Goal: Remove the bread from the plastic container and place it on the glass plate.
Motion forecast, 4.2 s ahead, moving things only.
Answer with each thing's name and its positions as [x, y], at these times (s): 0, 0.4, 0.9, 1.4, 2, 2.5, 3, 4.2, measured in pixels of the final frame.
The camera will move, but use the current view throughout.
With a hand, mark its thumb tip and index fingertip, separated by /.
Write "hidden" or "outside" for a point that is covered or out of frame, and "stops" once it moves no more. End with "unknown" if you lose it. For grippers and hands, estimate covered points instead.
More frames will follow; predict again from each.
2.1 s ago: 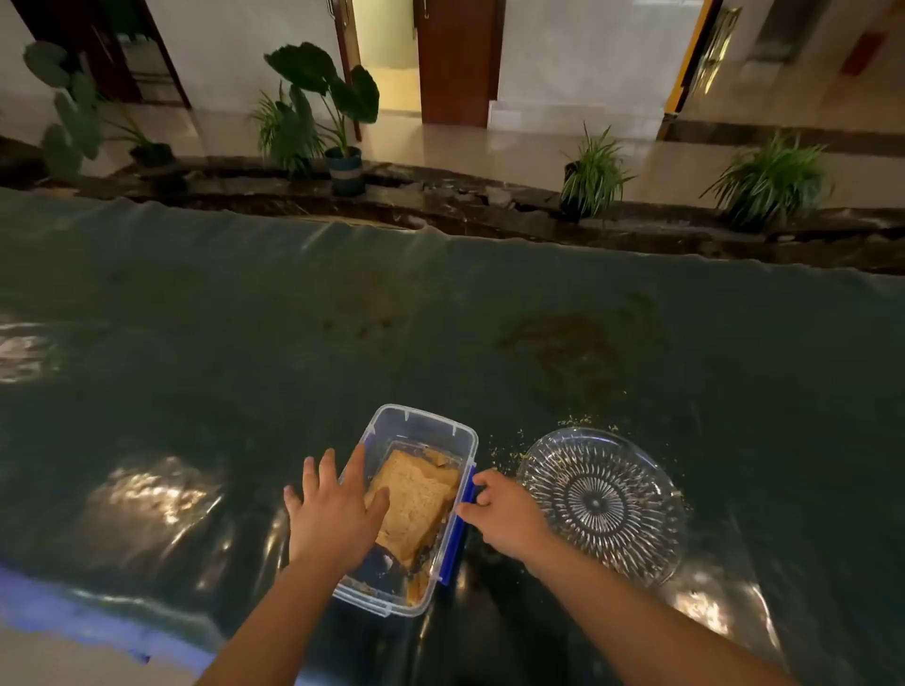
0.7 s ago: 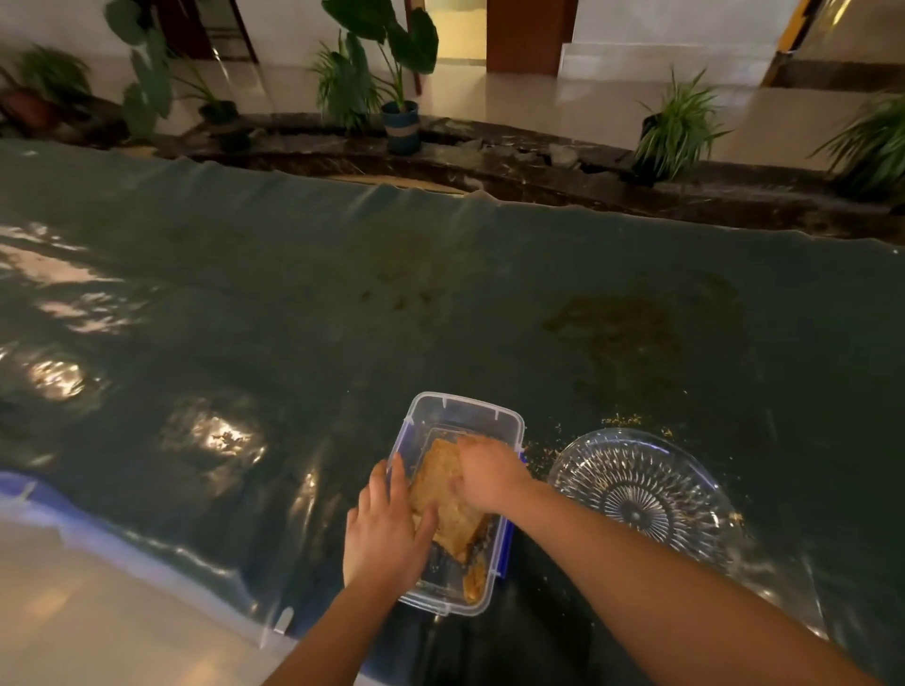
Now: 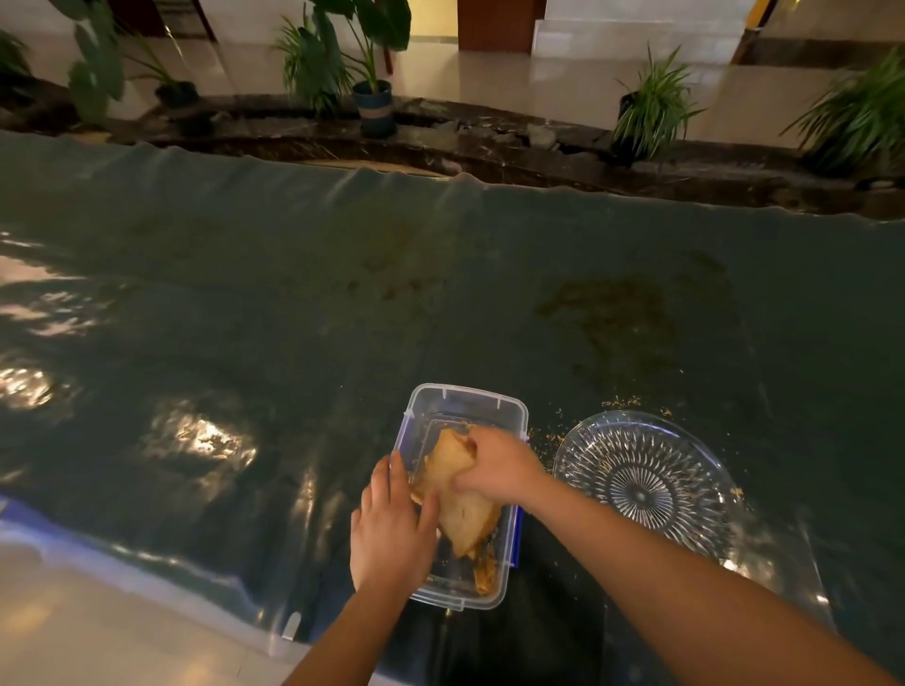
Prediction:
bread slice with notched edge: [458, 492] [588, 429] [635, 483] stops
square bread slice: hidden [471, 479] [471, 479] [471, 479] [462, 485] [462, 495] [459, 495] [662, 531]
left hand: [431, 487]/[395, 449] [430, 485]/[396, 451] [431, 487]/[393, 454] [432, 487]/[396, 452] [428, 488]/[393, 452] [431, 485]/[395, 450] [429, 480]/[397, 449] [381, 472]/[406, 427]
right hand: [452, 478]/[464, 458] [590, 418]/[606, 406] [645, 478]/[658, 472] [610, 458]/[614, 429] [459, 474]/[466, 431] [451, 494]/[466, 453] [446, 491]/[455, 461] [660, 523]/[676, 505]

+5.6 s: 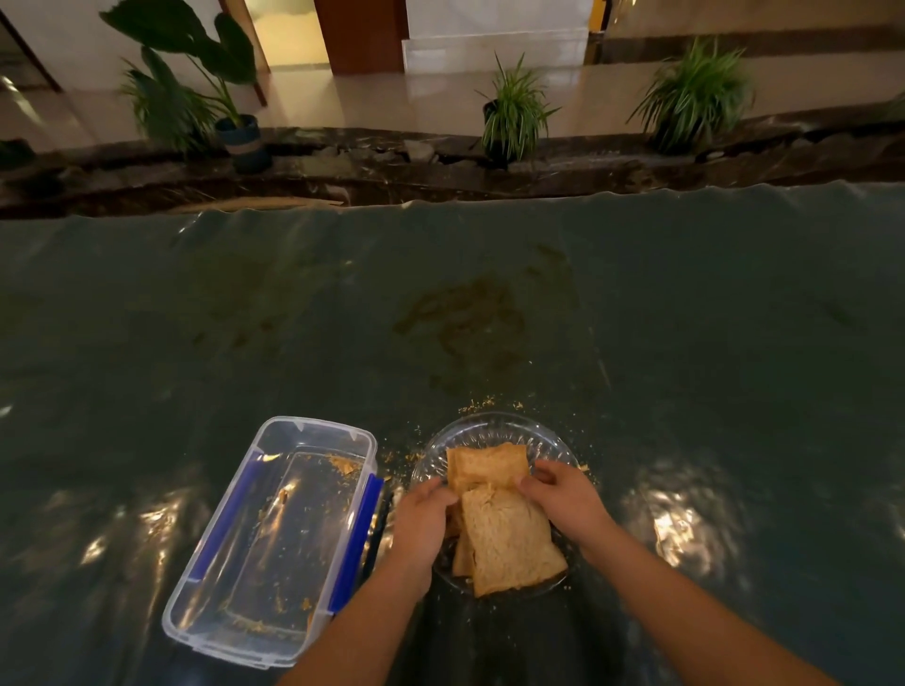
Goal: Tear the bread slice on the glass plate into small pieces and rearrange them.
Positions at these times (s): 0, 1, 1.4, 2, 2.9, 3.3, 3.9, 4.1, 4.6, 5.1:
bread slice with notched edge: [488, 471] [479, 437] stops
square bread slice: [511, 539] [496, 493] [491, 496] [487, 506] [507, 548] [513, 571] [510, 542] [508, 494] [502, 488] [523, 471]
cracked bread slice: hidden [462, 461] [459, 466] [455, 474] [495, 483] [496, 500] [469, 514] [463, 495] [454, 487] [459, 475]
left hand: [457, 498]/[465, 490] [456, 481]/[453, 464] [470, 498]/[471, 474] [470, 518]/[462, 481] [482, 549]/[482, 511] [487, 571]/[485, 530] [471, 530]/[466, 501] [468, 488]/[461, 457] [467, 503]/[448, 461] [452, 493]/[430, 455]
right hand: [514, 475]/[527, 462] [499, 476]/[524, 450] [495, 499]/[513, 466] [492, 511]/[509, 462] [522, 539]/[526, 512] [528, 559]/[530, 531] [525, 527]/[534, 496] [526, 478]/[538, 453] [526, 484]/[535, 452] [552, 479]/[560, 451]

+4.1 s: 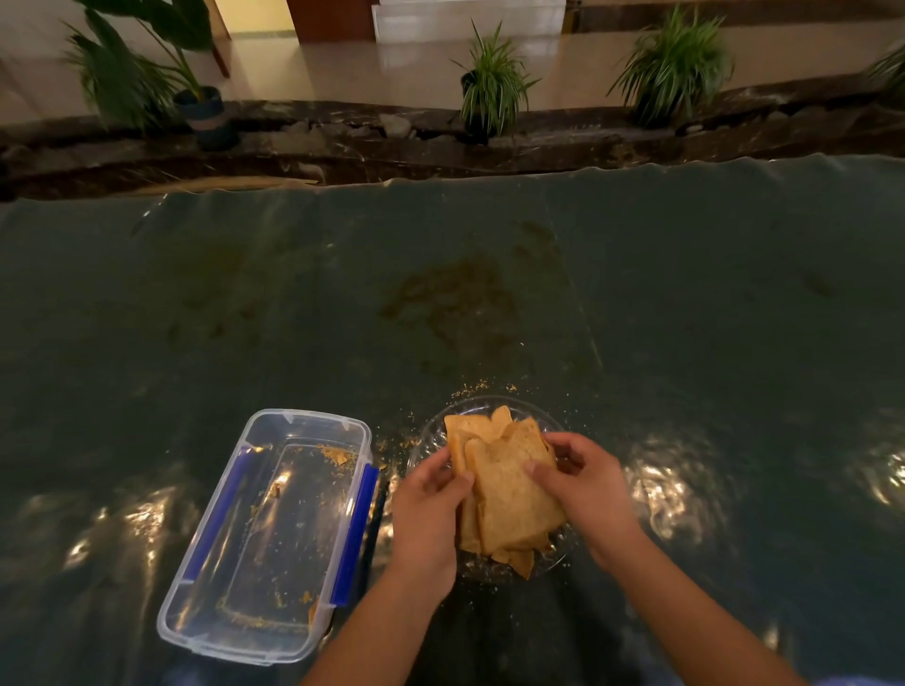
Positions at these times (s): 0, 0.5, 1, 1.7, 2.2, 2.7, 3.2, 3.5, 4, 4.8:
square bread slice: [515, 485] [504, 476] [524, 457] stops
cracked bread slice: [465, 485] [454, 475] [458, 464] [461, 462] [461, 462] [461, 462] [461, 462] [461, 462] [461, 462] [461, 447]
square bread slice: [509, 554] [509, 554] [509, 554] [506, 527] [502, 524] [507, 526] [506, 542] [506, 543] [504, 533] [504, 534]
left hand: [468, 476]/[459, 445] [466, 490]/[444, 449] [450, 480]/[425, 443] [474, 548]/[475, 523] [470, 535]/[463, 509] [470, 536]/[435, 489] [469, 548]/[441, 492] [474, 553]/[451, 495] [488, 550]/[453, 485] [456, 467]/[448, 473]
right hand: [525, 463]/[536, 437] [523, 468]/[532, 436] [549, 461]/[556, 434] [536, 525]/[540, 530] [520, 513]/[535, 493] [531, 519]/[538, 500] [527, 543]/[539, 527] [528, 540]/[542, 528] [524, 520]/[536, 513] [528, 462]/[544, 470]

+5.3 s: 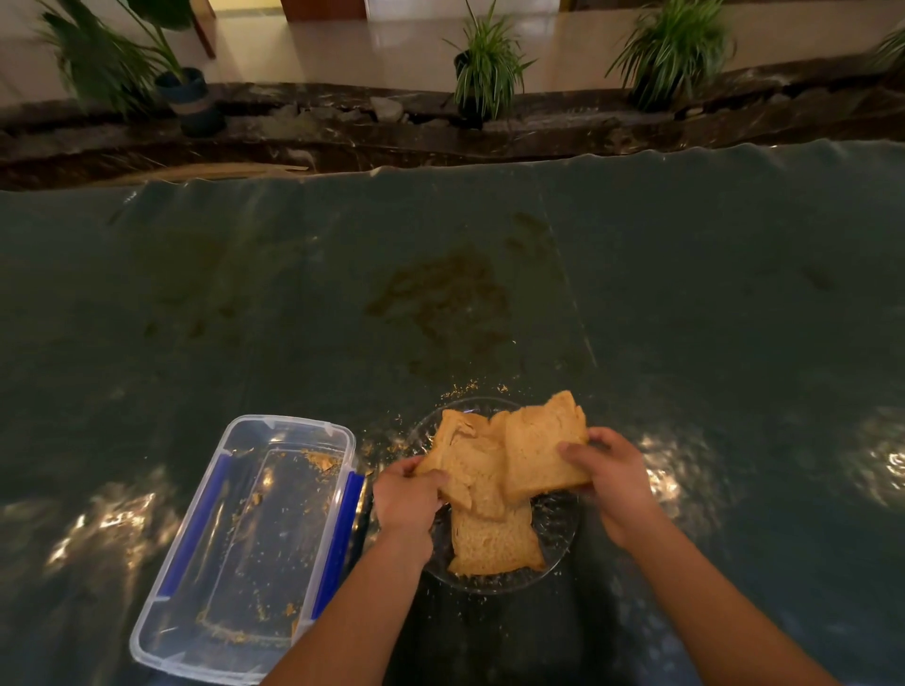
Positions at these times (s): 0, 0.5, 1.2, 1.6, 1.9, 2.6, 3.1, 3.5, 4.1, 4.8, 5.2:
square bread slice: [546, 447] [544, 466] [557, 464] stops
cracked bread slice: [464, 464] [469, 467] [468, 462] [465, 457] [457, 452] [431, 464] [428, 480] [437, 482] [430, 484] stops
left hand: [446, 476]/[424, 454] [444, 475]/[425, 458] [452, 457]/[433, 444] [454, 457]/[438, 448] [449, 457]/[433, 442] [408, 469]/[402, 455] [400, 476]/[406, 489] [410, 473]/[415, 475] [402, 490]/[407, 468] [408, 486]/[416, 469] [417, 500]/[417, 471]
right hand: [558, 451]/[570, 443] [555, 478]/[569, 457] [495, 475]/[500, 470] [490, 453]/[495, 470] [476, 467]/[489, 462] [468, 463]/[472, 444] [460, 467]/[475, 433] [466, 469]/[477, 437] [468, 461]/[469, 450] [468, 458]/[473, 444] [495, 455]/[497, 434]

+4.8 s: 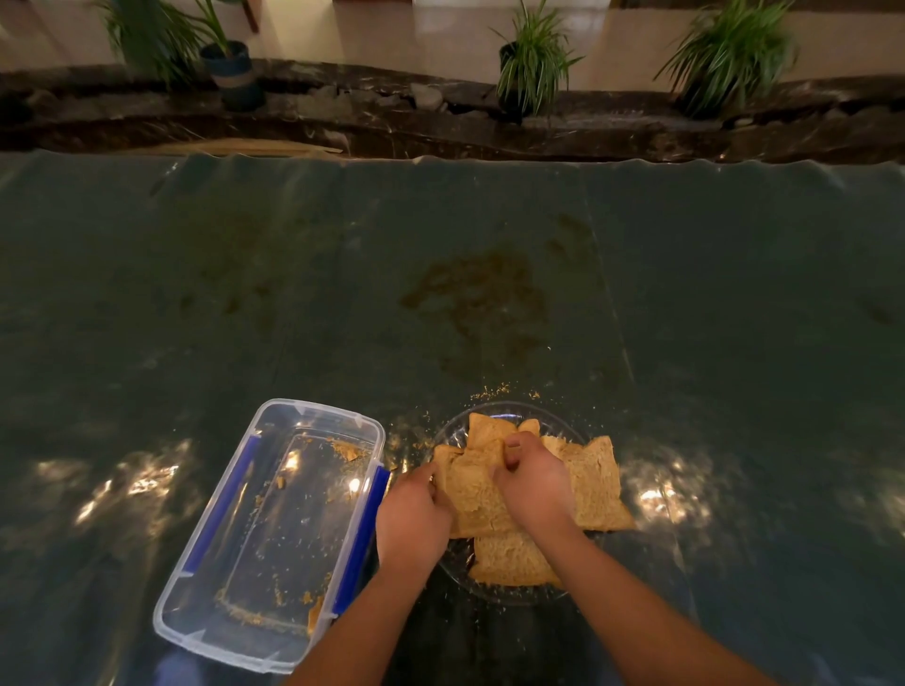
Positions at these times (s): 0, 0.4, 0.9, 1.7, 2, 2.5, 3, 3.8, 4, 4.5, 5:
square bread slice: [593, 482] [593, 482] [580, 483] [589, 484] [579, 466] [552, 482] stops
left hand: [435, 487]/[444, 469] [444, 502]/[445, 472] [550, 507]/[557, 480] [567, 492]/[543, 456] [535, 476]/[527, 444] [520, 490]/[518, 457] [505, 566]/[508, 524] [487, 468]/[475, 432] [486, 464]/[477, 430] [482, 455]/[481, 450] [484, 462]/[480, 438]
right hand: [498, 464]/[504, 450] [527, 464]/[530, 443] [603, 483]/[609, 470] [590, 471]/[598, 459] [589, 446]/[601, 434] [572, 476]/[583, 446] [545, 526]/[546, 491] [543, 437]/[523, 424] [536, 437]/[521, 422] [535, 424]/[530, 416] [527, 416]/[528, 412]

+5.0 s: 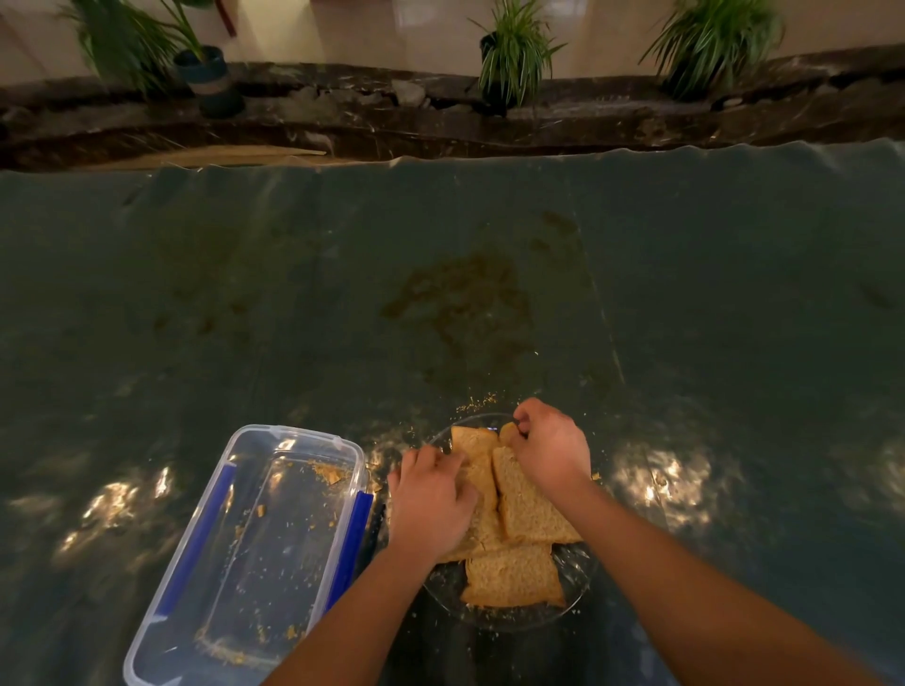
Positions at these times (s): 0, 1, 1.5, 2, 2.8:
left hand: [470, 479]/[466, 452] [450, 565]/[437, 518] [487, 608]/[457, 521] [483, 601]/[457, 519] [439, 574]/[424, 516]
right hand: [514, 427]/[515, 423] [566, 546]/[570, 537] [553, 578]/[557, 567] [550, 580]/[549, 574] [573, 569]/[570, 564]

